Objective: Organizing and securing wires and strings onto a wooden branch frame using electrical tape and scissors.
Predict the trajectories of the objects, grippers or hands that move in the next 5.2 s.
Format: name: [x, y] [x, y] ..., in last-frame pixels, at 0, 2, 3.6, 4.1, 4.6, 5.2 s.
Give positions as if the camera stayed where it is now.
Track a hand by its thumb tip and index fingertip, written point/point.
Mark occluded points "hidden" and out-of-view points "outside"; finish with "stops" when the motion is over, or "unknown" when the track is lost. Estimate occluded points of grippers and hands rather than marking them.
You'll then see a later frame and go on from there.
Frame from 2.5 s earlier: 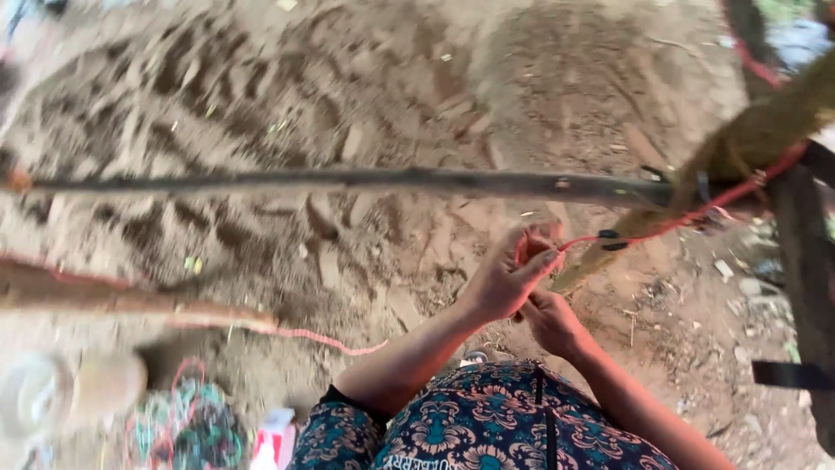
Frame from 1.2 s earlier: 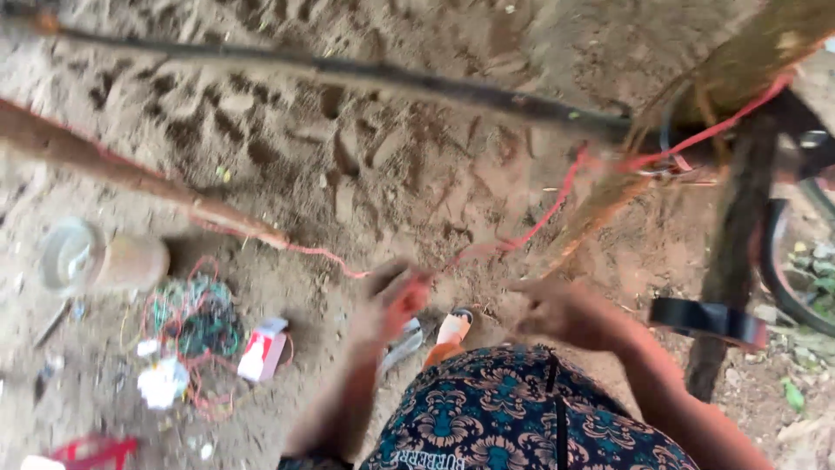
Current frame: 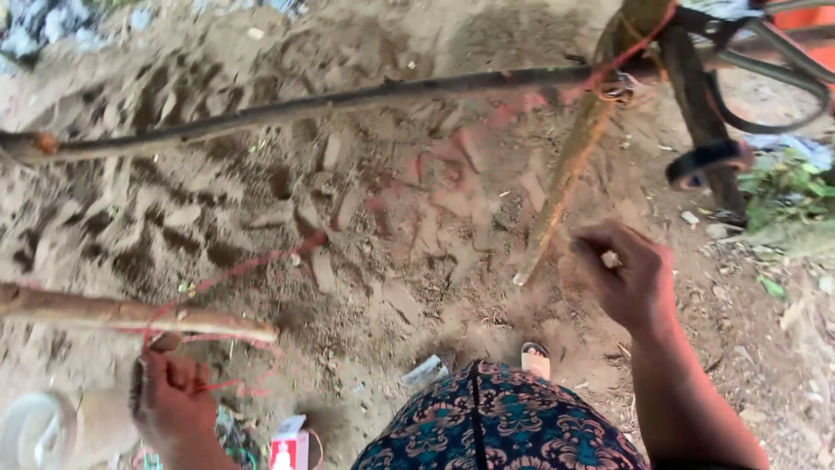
red twisted wire: [241, 266] [214, 194] [209, 89] [221, 82] [229, 97] [187, 84]
large scissors with grey handles: [750, 46] [827, 237] [719, 207] [491, 69] [503, 68] [381, 72]
left hand: [144, 352]/[172, 342] [17, 253]/[35, 260] [49, 98]/[44, 93] [57, 88]/[50, 81] [98, 93]/[97, 102] [71, 90]/[63, 91]
right hand: [578, 243]/[576, 240] [811, 180]/[821, 135] [656, 182]/[665, 142] [503, 95]/[499, 41] [504, 86]/[509, 31] [395, 83]/[394, 34]

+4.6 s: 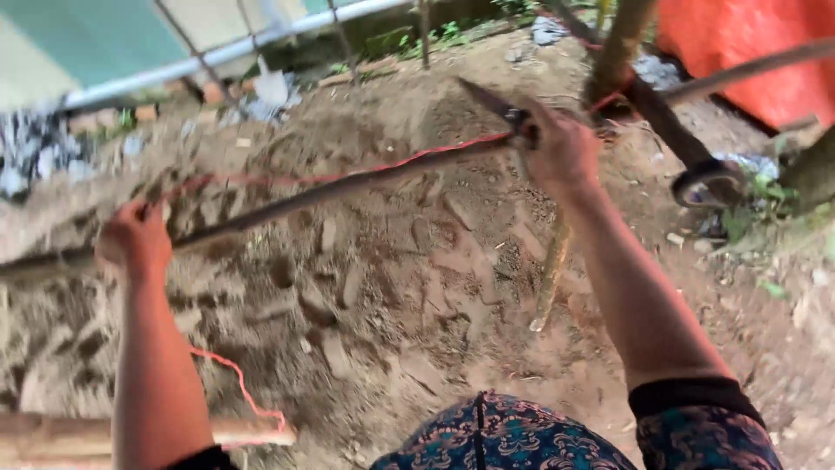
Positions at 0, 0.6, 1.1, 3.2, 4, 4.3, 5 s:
red twisted wire: [287, 180] [254, 174] [267, 196] [178, 210] [123, 213] [193, 194] [277, 188]
large scissors with grey handles: [519, 120] [425, 138] [422, 136] hidden [424, 153] [430, 149] [744, 354]
left hand: [161, 197]/[158, 206] [142, 197]/[135, 199] [157, 225]/[156, 228] outside outside [355, 210]/[336, 167] [418, 183]/[410, 137]
right hand: [520, 135]/[517, 94] [434, 145]/[429, 109] [424, 141]/[422, 116] unknown

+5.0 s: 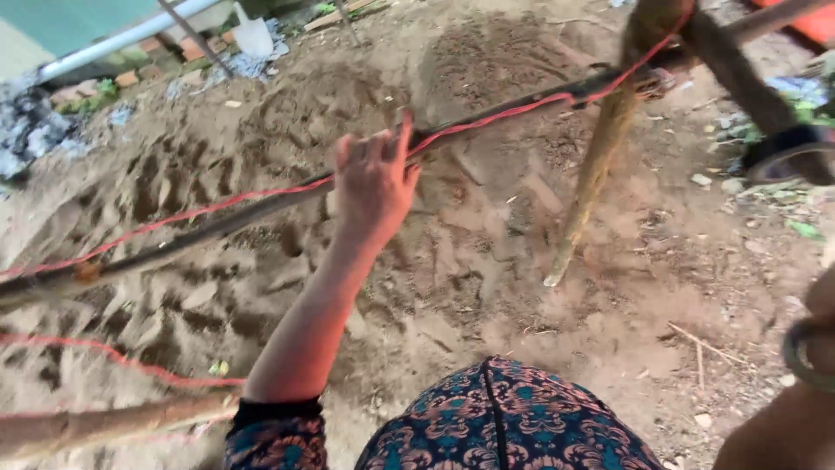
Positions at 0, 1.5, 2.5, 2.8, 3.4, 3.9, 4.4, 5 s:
red twisted wire: [248, 197] [205, 198] stops
large scissors with grey handles: [809, 350] outside outside outside outside outside [730, 248] [553, 441]
black electrical tape roll: [789, 154] [801, 153] [814, 156] [822, 150] [830, 210] [728, 292] [663, 227] [463, 379]
left hand: [419, 170]/[405, 116] [818, 123]/outside outside [813, 141]/outside outside [703, 330]/[747, 301] outside [398, 435]/[379, 369]
right hand: [793, 337]/[815, 312] outside outside outside outside [762, 268]/[790, 192] [724, 235]/[696, 224] [481, 427]/[532, 386]

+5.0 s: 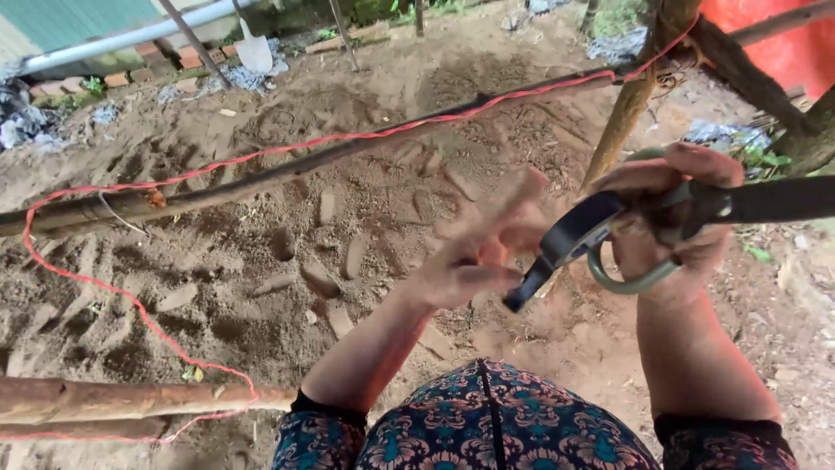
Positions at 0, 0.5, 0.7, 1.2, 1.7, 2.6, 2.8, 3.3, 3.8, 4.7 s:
red twisted wire: [248, 157] [248, 157] [248, 157] [248, 157] [248, 157] [248, 157] [248, 157] [248, 157] [225, 183] [216, 170]
large scissors with grey handles: [698, 206] [714, 192] [711, 158] [655, 190] [629, 225] [494, 62] [432, 73] [629, 139] [498, 56] [438, 67]
black electrical tape roll: [582, 227] [592, 209] [593, 190] [609, 218] [587, 259] [475, 114] [442, 117] [574, 139] [475, 109] [417, 107]
left hand: [525, 276]/[520, 211] [505, 272]/[518, 210] [501, 276]/[515, 216] [494, 295]/[479, 238] [520, 331]/[498, 270] [427, 221]/[429, 188] [409, 182]/[408, 156] [408, 175]/[393, 144] [344, 144]/[350, 128] [426, 185]/[381, 166]
right hand: [630, 219]/[678, 173] [630, 200]/[677, 158] [634, 180]/[685, 115] [620, 241]/[589, 171] [602, 262]/[600, 210] [462, 114]/[471, 57] [417, 120]/[418, 75] [562, 147]/[572, 86] [460, 106]/[474, 52] [405, 99]/[418, 58]

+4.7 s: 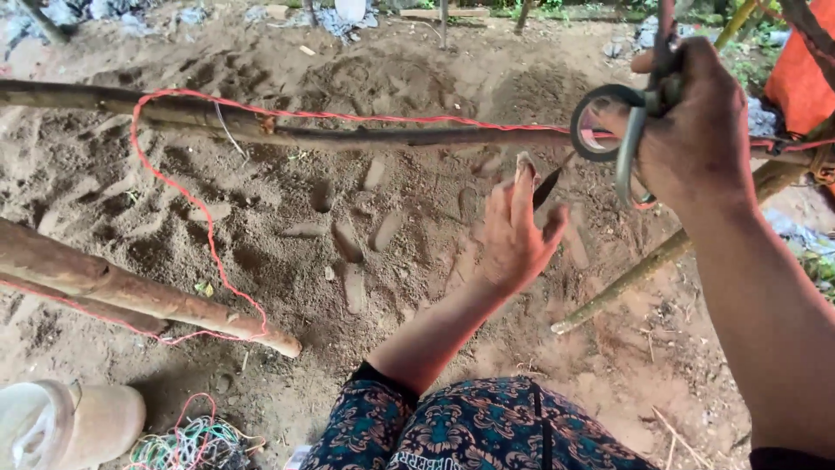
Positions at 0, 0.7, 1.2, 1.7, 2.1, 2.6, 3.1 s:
large scissors with grey handles: [659, 89] [669, 86] [589, 17] outside [523, 17] outside [576, 8]
black electrical tape roll: [608, 124] [626, 124] [564, 80] [532, 68] [525, 78] [541, 58] [553, 70]
left hand: [563, 206]/[527, 171] [544, 210]/[506, 175] [533, 177]/[491, 145] [531, 168]/[494, 140] [532, 124]/[499, 94] [536, 113]/[502, 86] [484, 105]/[513, 73]
right hand: [596, 111]/[639, 71] [618, 117]/[671, 74] [566, 62]/[586, 23] [567, 40]/[540, 11] [533, 46]/[525, 32] [543, 40]/[554, 9] [553, 63]/[576, 25]

